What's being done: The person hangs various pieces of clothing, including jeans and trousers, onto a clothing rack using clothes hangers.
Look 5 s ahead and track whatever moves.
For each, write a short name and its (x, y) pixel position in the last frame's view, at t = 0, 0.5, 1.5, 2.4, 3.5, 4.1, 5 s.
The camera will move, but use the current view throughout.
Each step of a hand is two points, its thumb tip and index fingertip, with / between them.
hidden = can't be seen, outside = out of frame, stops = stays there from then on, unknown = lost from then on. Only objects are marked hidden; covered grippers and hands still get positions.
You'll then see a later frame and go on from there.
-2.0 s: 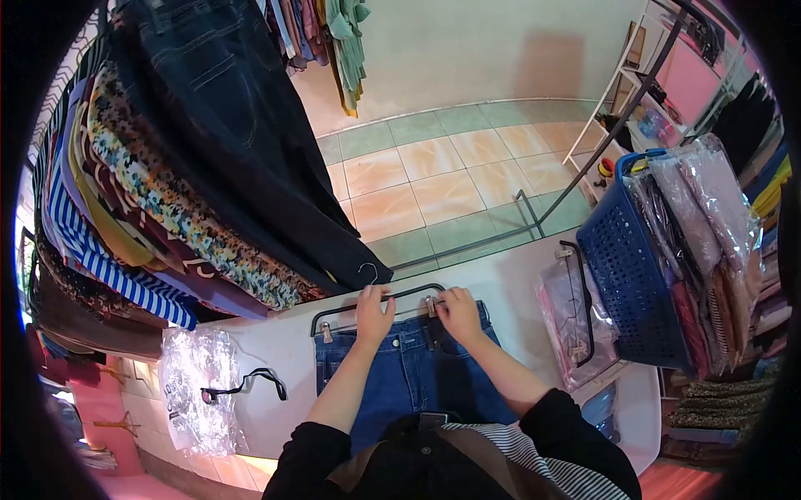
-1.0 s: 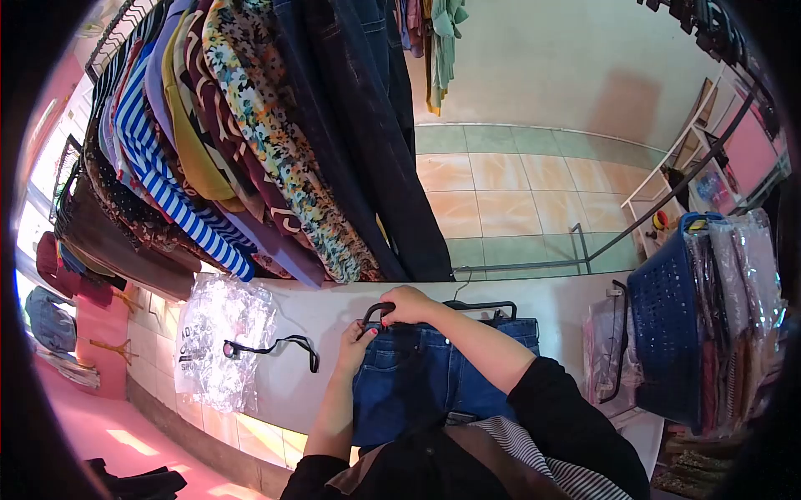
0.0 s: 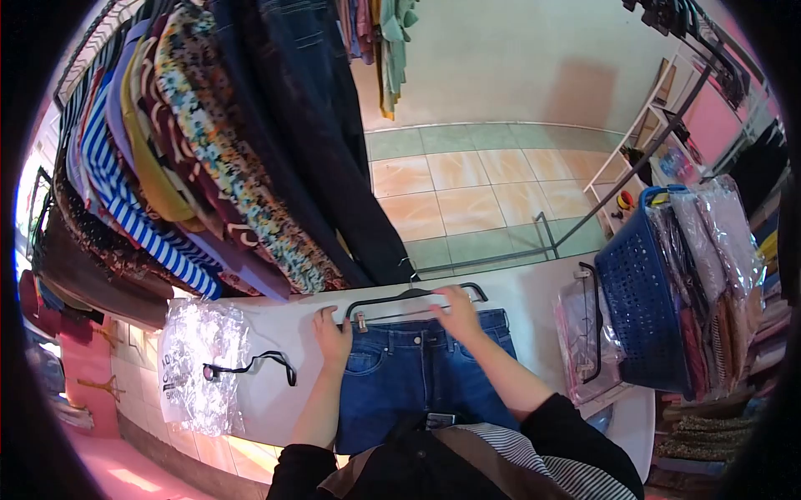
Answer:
dark blue jeans: (423, 385) (443, 375) (440, 383) (428, 422) (574, 403) (438, 167) (377, 129)
black clip hanger: (413, 294) (417, 298) (411, 302) (411, 316) hidden outside outside
left hand: (346, 321)/(335, 311) (475, 305)/(470, 288) (479, 316)/(474, 309) (354, 441)/(327, 421) (436, 406)/(435, 389) (354, 333)/(339, 319) (339, 391)/(326, 376)
right hand: (433, 308)/(438, 293) (489, 327)/(492, 318) (490, 330)/(490, 326) (513, 374)/(512, 375) unknown

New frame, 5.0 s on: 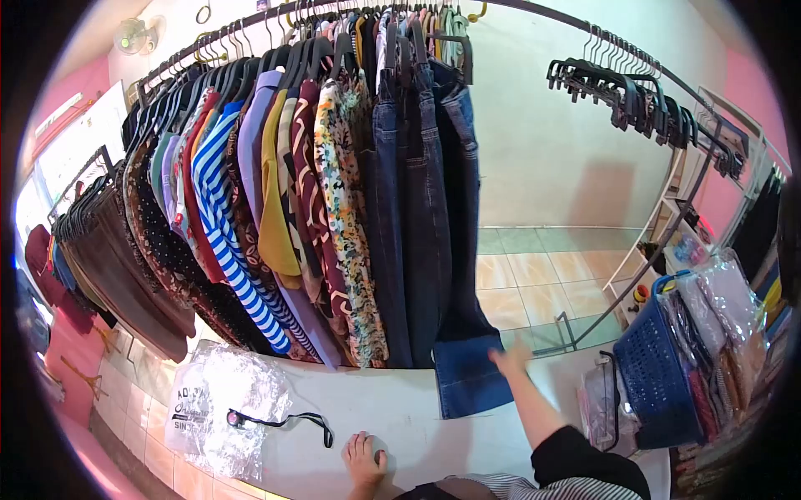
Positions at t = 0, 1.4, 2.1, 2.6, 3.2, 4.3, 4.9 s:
light blue denim trousers: hidden (609, 499) (609, 499) (602, 497) (627, 498) (460, 474) (460, 470)
clear plastic garment bag: hidden (609, 499) (609, 499) (602, 497) (627, 498) (462, 475) (462, 469)
left hand: (382, 453)/(371, 439) (379, 456)/(370, 442) outside/(555, 474) outside/(577, 457) (566, 498)/(574, 456) (414, 487)/(396, 459) (416, 494)/(386, 467)
right hand: (491, 352)/(517, 333) outside/(553, 496) outside outside outside outside (517, 487)/(516, 488)

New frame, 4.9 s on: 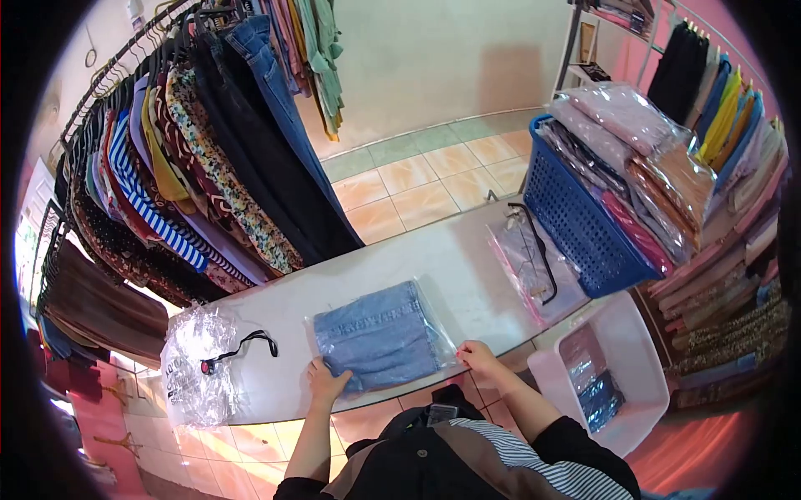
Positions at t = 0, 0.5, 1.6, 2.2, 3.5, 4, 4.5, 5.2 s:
light blue denim trousers: (376, 337) (385, 333) (389, 333) (388, 330) (386, 343) (405, 311) (401, 314) (430, 294)
clear plastic garment bag: (380, 337) (385, 334) (394, 332) (392, 330) (387, 345) (381, 335) (377, 331) (301, 359)
left hand: (349, 375)/(315, 353) (403, 272)/(398, 269) (405, 270)/(403, 274) (350, 352)/(324, 347) (319, 337)/(320, 339) (306, 346)/(310, 350) (369, 378)/(358, 376) (238, 389)/(232, 388)
right hand: (456, 353)/(457, 355) (420, 274)/(422, 275) (473, 337)/(478, 340) (441, 300)/(443, 297) (414, 313)/(408, 291) (440, 276)/(440, 262) (438, 297)/(439, 276) (458, 262)/(461, 245)

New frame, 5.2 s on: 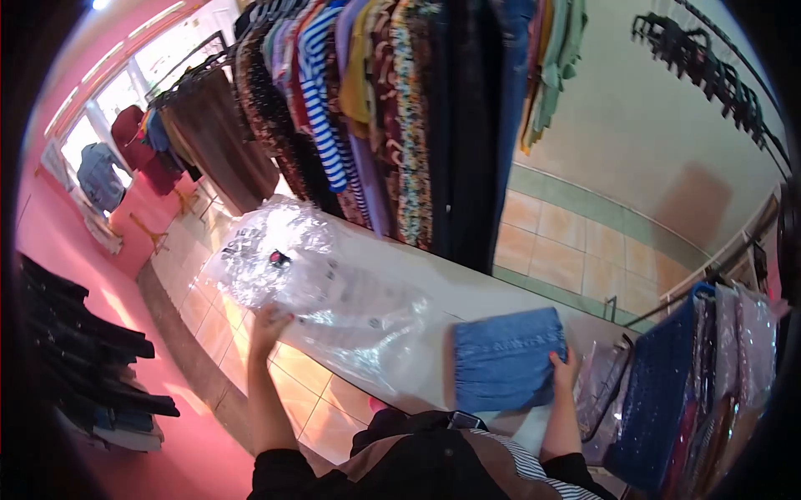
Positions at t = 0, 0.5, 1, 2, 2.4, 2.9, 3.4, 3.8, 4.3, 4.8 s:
light blue denim trousers: (507, 360) (521, 352) (521, 352) (521, 352) (521, 352) (519, 356) (518, 355) (518, 353) (472, 335) (472, 360)
clear plastic garment bag: (363, 327) (250, 227) (248, 254) (258, 259) (270, 253) stops
left hand: (289, 314)/(285, 308) (199, 267)/(204, 265) (241, 284)/(243, 289) (248, 292)/(246, 294) (237, 288)/(219, 279) (315, 253)/(317, 237) (226, 407)/(284, 484) (350, 462)/(482, 460) (413, 308)/(420, 313) (426, 337)/(437, 348)
right hand: (550, 355)/(564, 342) (445, 310)/(450, 297) (273, 265)/(273, 254) (253, 242)/(262, 224) (320, 282)/(330, 265) (453, 367)/(478, 349) (457, 380)/(480, 352) (464, 381)/(483, 351) (529, 382)/(540, 357) (433, 393)/(463, 353)

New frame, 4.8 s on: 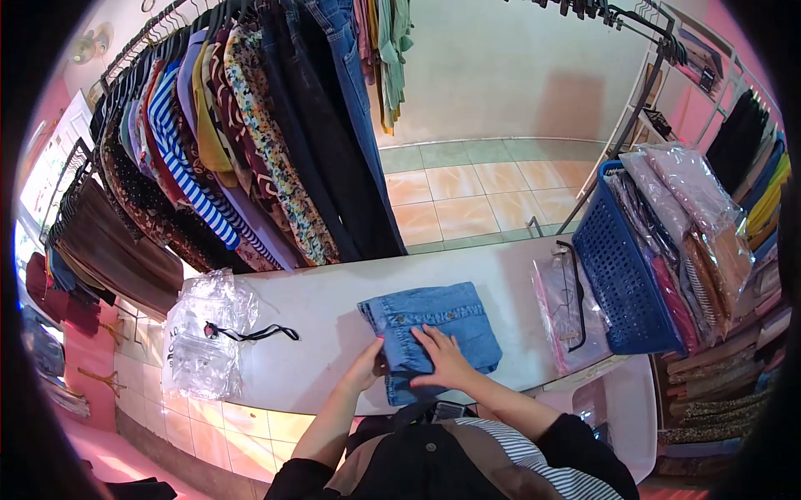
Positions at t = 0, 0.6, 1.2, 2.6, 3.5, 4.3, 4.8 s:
light blue denim trousers: (432, 335) (402, 388) (346, 463) outside outside outside outside
left hand: (378, 337)/(394, 342) (309, 402)/(313, 398) (337, 479)/(338, 452) outside/(300, 494) (311, 489)/(306, 485) (273, 477)/(269, 472) (299, 493)/(298, 485)
right hand: (415, 381)/(417, 332) (508, 356)/(494, 342) (402, 452)/(382, 434) (345, 497)/(344, 490) (432, 493)/(431, 485) (454, 474)/(462, 469) (507, 496)/(514, 484)

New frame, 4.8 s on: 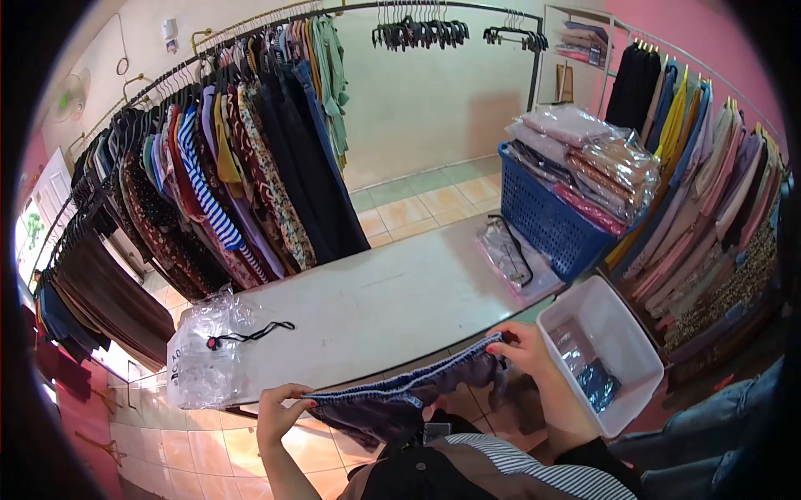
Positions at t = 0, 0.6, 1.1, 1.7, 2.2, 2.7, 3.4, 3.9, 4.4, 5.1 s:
light blue denim trousers: (400, 397) (408, 309) (383, 293) (383, 293) (383, 293) (383, 304) (368, 301) (364, 301) (362, 312) (405, 303)
black clip hanger: hidden hidden (378, 23) (360, 17) (412, 184) (410, 273) (400, 268) (390, 265) (369, 266) (380, 279)
left hand: (312, 404)/(309, 392) (367, 322)/(353, 306) (357, 333)/(347, 318) (353, 328)/(343, 313) (353, 333)/(347, 319) (338, 322)/(330, 318) (342, 315)/(336, 310) (342, 317)/(337, 309) (333, 320)/(327, 317) (424, 279)/(421, 267)
right hand: (490, 349)/(491, 336) (427, 207)/(429, 197) (380, 29)/(386, 25) (371, 16)/(375, 16) (460, 190)/(456, 187) (419, 267)/(417, 260) (357, 287)/(357, 281) (348, 290)/(349, 283) (341, 293)/(331, 278) (428, 297)/(437, 296)

